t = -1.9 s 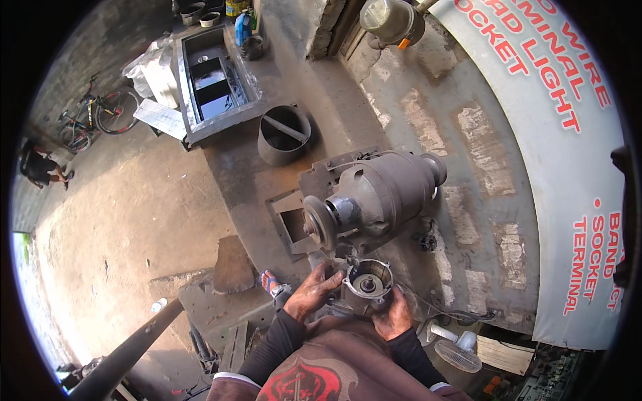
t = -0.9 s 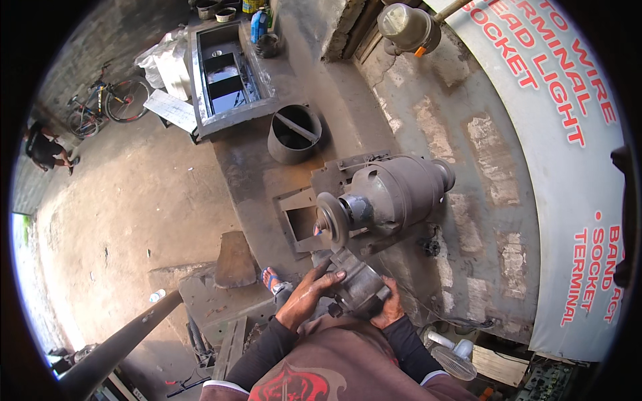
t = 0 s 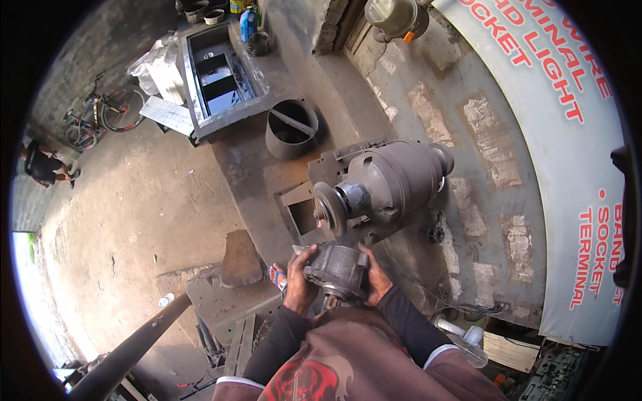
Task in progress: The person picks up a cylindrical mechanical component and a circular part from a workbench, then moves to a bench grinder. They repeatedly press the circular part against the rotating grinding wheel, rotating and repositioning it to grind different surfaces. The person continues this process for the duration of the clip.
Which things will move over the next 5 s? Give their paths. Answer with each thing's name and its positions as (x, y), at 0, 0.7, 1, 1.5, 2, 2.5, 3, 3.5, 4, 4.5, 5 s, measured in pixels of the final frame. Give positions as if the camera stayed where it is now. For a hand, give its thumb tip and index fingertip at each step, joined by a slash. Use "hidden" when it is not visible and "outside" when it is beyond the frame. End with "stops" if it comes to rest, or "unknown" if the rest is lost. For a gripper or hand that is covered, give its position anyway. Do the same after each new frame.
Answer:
silver starter motor drive housing: (336, 271) (324, 257) (331, 254) (335, 258) (339, 265) (332, 268) (333, 272) (329, 255) (335, 256) (329, 261) (321, 265)
left hand: (306, 249)/(314, 245) (294, 245)/(295, 244) (300, 237)/(295, 239) (305, 247)/(299, 247) (308, 258)/(305, 262) (312, 268)/(304, 254) (301, 257)/(311, 259) (303, 235)/(319, 241) (307, 236)/(327, 242) (304, 243)/(317, 252) (290, 251)/(311, 255)
right hand: (365, 244)/(338, 255) (350, 249)/(344, 237) (349, 252)/(349, 238) (359, 245)/(354, 239) (363, 256)/(358, 243) (357, 259)/(348, 248) (358, 282)/(353, 249) (327, 273)/(351, 243) (331, 271)/(357, 245) (336, 281)/(355, 248) (333, 288)/(345, 248)

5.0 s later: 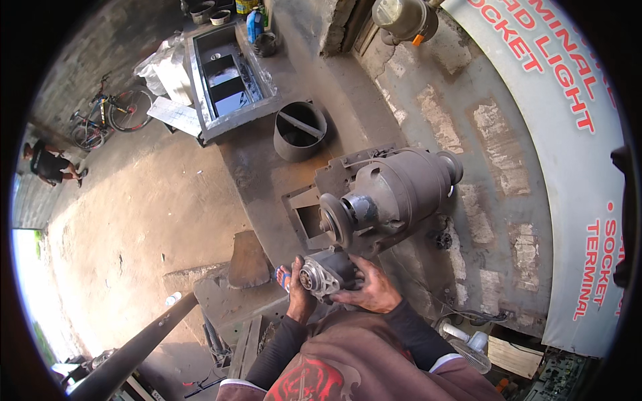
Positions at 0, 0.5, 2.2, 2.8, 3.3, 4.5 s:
silver starter motor drive housing: (327, 274) (349, 272) (331, 291) (298, 274) (302, 260) (293, 262)
dark cylindrical motor body with brush plate: (443, 241) (443, 241) (443, 241) (450, 240) (446, 240) (367, 307)
left hand: (297, 258)/(317, 262) (324, 260)/(345, 262) (313, 295)/(309, 295) (287, 277)/(283, 278) (297, 269)/(285, 262) (360, 310)/(340, 283)
right hand: (338, 298)/(351, 257) (375, 278)/(356, 258) (344, 282)/(337, 282) (437, 239)/(457, 232) (434, 242)/(452, 231) (378, 304)/(379, 283)

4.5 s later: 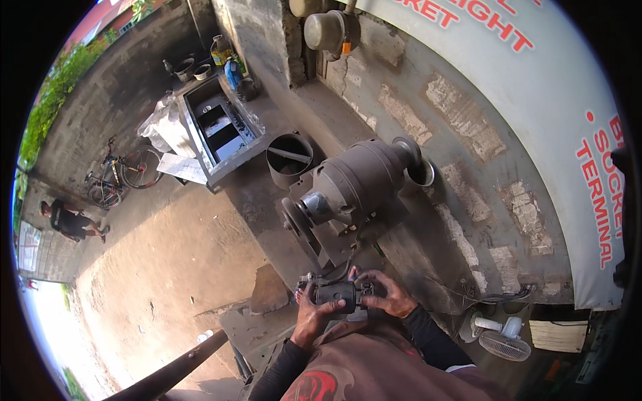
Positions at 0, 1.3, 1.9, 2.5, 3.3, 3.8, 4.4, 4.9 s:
dark cylindrical motor body with brush plate: (341, 295) (273, 274) (292, 289) (293, 281) (286, 275) (286, 275) (281, 253) (294, 253)
left hand: (343, 302)/(327, 282) (321, 295)/(296, 271) (303, 280)/(322, 278) (310, 274)/(330, 274) (308, 266)/(323, 264) (300, 266)/(314, 266) (311, 270)/(303, 256) (303, 255)/(312, 257)
right hand: (361, 295)/(361, 276) (316, 251)/(324, 254) (327, 261)/(322, 262) (319, 257)/(320, 253) (319, 253)/(320, 246) (340, 271)/(342, 251) (333, 261)/(332, 246) (334, 250)/(342, 246)

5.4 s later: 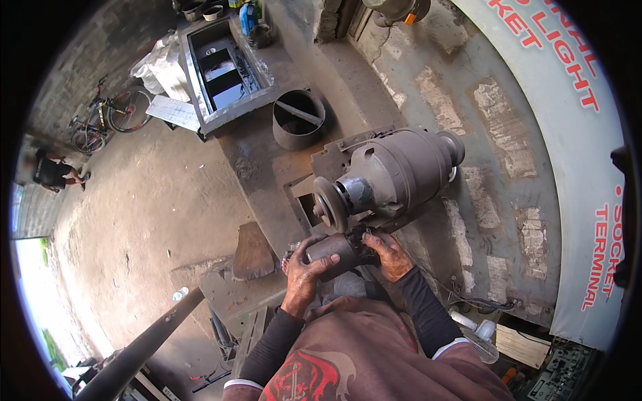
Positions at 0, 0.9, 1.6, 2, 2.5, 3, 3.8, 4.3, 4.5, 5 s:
dark cylindrical motor body with brush plate: (338, 254) (337, 254) (334, 250) (334, 246) (340, 247) (350, 247) stops
left hand: (337, 258)/(326, 238) (340, 264)/(326, 239) (326, 246)/(327, 238) (339, 248)/(324, 235) (340, 242)/(331, 235) (358, 244)/(342, 236) (357, 247)/(338, 236) (362, 259)/(339, 233) (358, 260)/(339, 235) (355, 262)/(340, 232)
right hand: (365, 234)/(358, 235) (359, 246)/(354, 226) (356, 241)/(351, 224) (350, 241)/(351, 221) (353, 239)/(353, 226) (369, 240)/(356, 236) (374, 256)/(370, 238) (376, 256)/(367, 239) (372, 253)/(367, 233) (369, 250)/(364, 232)

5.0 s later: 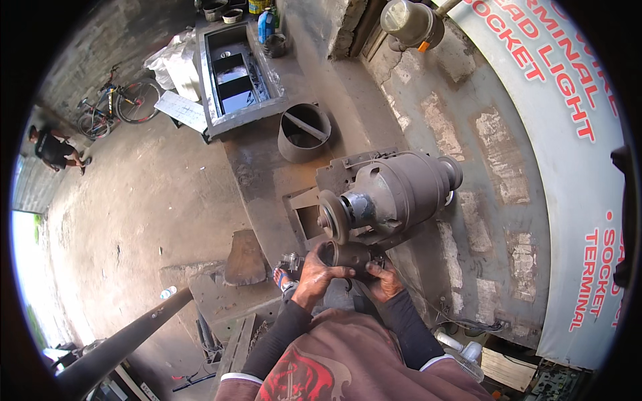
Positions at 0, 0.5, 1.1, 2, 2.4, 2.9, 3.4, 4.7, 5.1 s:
dark cylindrical motor body with brush plate: (351, 260) (349, 259) (354, 262) (331, 254) (331, 256) (332, 254) (330, 253) (333, 282) (332, 275)
left hand: (351, 274)/(339, 245) (355, 264)/(330, 246) (361, 270)/(342, 246) (332, 253)/(316, 246) (332, 260)/(318, 245) (334, 269)/(324, 242) (334, 259)/(317, 241) (317, 295)/(319, 266) (329, 287)/(319, 253)
right hand: (365, 263)/(361, 246) (365, 264)/(355, 253) (372, 270)/(363, 257) (344, 260)/(345, 240) (343, 265)/(345, 245) (344, 268)/(345, 242) (340, 265)/(345, 242) (343, 298)/(341, 269) (339, 296)/(347, 262)

